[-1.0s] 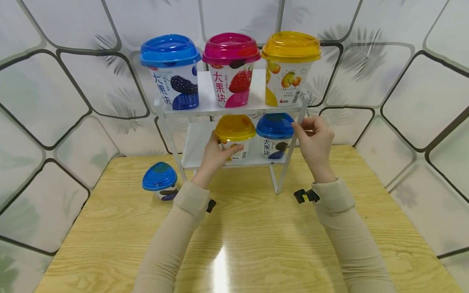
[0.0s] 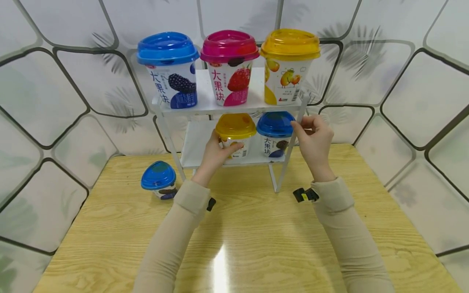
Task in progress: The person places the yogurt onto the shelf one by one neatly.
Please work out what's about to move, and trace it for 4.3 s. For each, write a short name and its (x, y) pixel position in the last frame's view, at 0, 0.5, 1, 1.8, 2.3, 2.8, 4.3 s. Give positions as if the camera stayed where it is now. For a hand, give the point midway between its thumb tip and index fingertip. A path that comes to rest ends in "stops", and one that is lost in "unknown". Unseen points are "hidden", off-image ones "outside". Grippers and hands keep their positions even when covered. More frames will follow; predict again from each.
left hand: (234, 136) (235, 135) (232, 137) (222, 153) (220, 171) (207, 182) (137, 174)

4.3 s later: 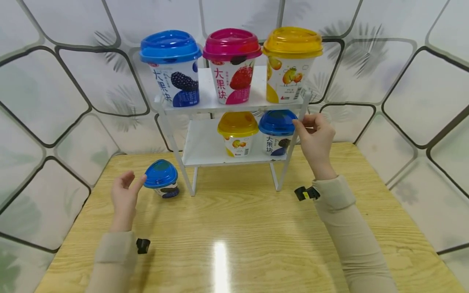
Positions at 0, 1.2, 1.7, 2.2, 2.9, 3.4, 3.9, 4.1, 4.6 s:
blue-lidded blackberry yogurt cup: (162, 178) (166, 177) (174, 178) (174, 178) (178, 175) (170, 176) (144, 167) (146, 167) (185, 162)
left hand: (139, 173) (161, 182) (167, 184) (170, 177) (180, 173) (168, 174) (147, 167) (152, 169) (187, 161)

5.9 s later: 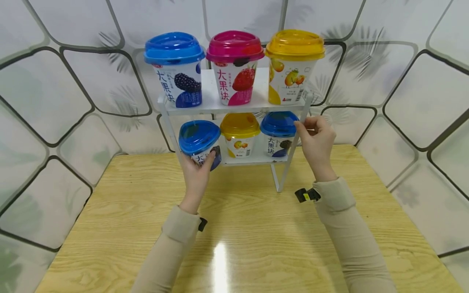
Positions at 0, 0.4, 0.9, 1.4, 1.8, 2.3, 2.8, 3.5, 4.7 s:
left hand: (203, 144) (201, 141) (198, 138) (197, 142) (198, 159) (221, 155) (209, 128) (202, 131) (195, 137)

